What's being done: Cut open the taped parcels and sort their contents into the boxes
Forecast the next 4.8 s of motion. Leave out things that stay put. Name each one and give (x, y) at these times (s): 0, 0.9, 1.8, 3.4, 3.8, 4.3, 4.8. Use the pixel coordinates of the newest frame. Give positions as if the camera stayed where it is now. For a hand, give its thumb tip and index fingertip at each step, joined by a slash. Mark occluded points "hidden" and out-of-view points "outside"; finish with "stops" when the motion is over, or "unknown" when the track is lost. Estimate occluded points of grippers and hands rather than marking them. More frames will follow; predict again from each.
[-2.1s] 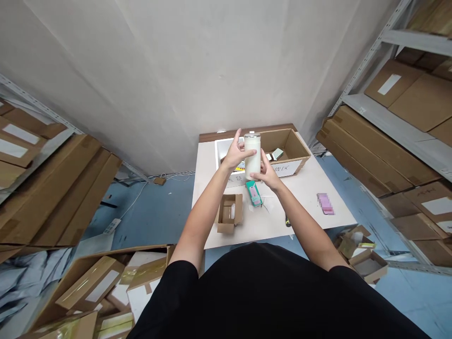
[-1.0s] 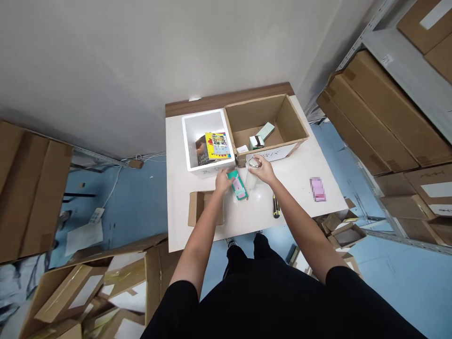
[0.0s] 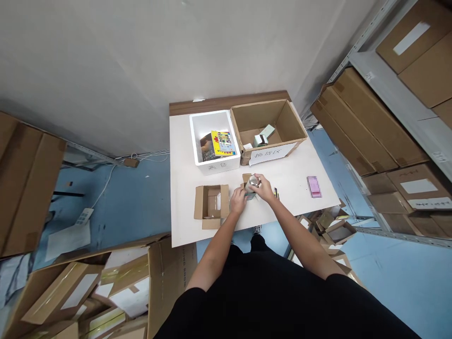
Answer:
green and white product box: (249, 191) (249, 191) (249, 191) (276, 135) hidden hidden hidden
left hand: (246, 197)/(248, 194) (244, 193)/(246, 183) (246, 196)/(249, 192) (276, 131)/(272, 131) (233, 142)/(235, 139) (212, 226)/(213, 213) (245, 191)/(240, 185)
right hand: (249, 186)/(253, 176) (251, 196)/(250, 191) (253, 195)/(251, 193) unknown

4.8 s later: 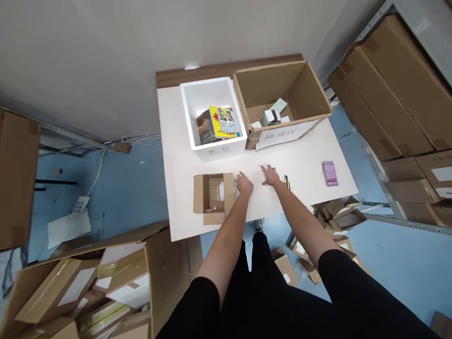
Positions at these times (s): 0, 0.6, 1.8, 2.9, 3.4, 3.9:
small open cardboard box: (213, 195) (213, 195) (233, 172) (409, 244) hidden hidden
clear plastic wrapper: (258, 177) (256, 180) (233, 185) hidden hidden hidden
left hand: (251, 180)/(244, 173) (251, 184)/(251, 180) (231, 203)/(234, 200) (406, 247)/(426, 244) (282, 220)/(283, 205) outside
right hand: (260, 182)/(261, 173) (255, 183)/(255, 184) (242, 202)/(242, 202) (428, 259)/(437, 253) (301, 210)/(300, 193) outside

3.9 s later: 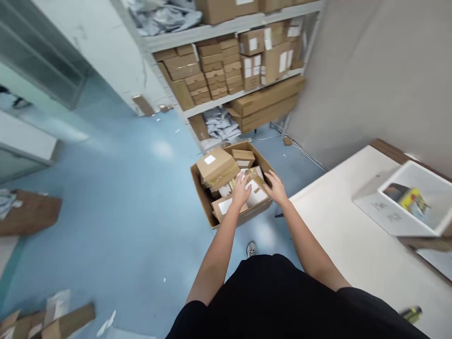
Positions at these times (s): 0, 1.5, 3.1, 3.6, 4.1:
large cardboard parcel with white label: (217, 168) (215, 161) (246, 165) stops
small parcel with yellowish tape: hidden hidden (215, 171) (221, 176) (223, 176)
left hand: (250, 185)/(250, 175) (213, 175)/(207, 175) (214, 174)/(210, 174) (221, 180)/(218, 178) (219, 178)/(218, 178)
right hand: (265, 185)/(264, 174) (230, 156)/(230, 154) (219, 165)/(218, 157) (218, 178)/(218, 173) (223, 178)/(224, 176)

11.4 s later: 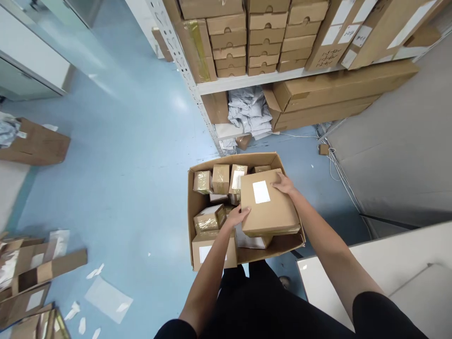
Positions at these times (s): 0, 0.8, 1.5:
large cardboard parcel with white label: (268, 202) (277, 223) (277, 223)
left hand: (250, 210)/(246, 206) (242, 192)/(235, 188) (236, 187)/(236, 187)
right hand: (271, 183)/(276, 172) (252, 170)/(252, 161) (243, 171)/(242, 165)

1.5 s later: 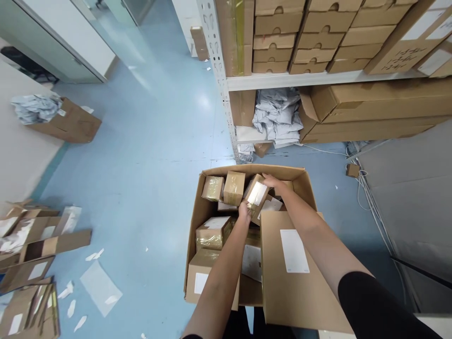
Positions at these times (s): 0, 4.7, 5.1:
small taped parcel with white label: (256, 195) (288, 183) (288, 183)
left hand: (250, 201)/(249, 201) (235, 209)/(233, 192) (228, 216)/(227, 186)
right hand: (260, 183)/(259, 176) (245, 202)/(247, 190) (250, 210)/(257, 186)

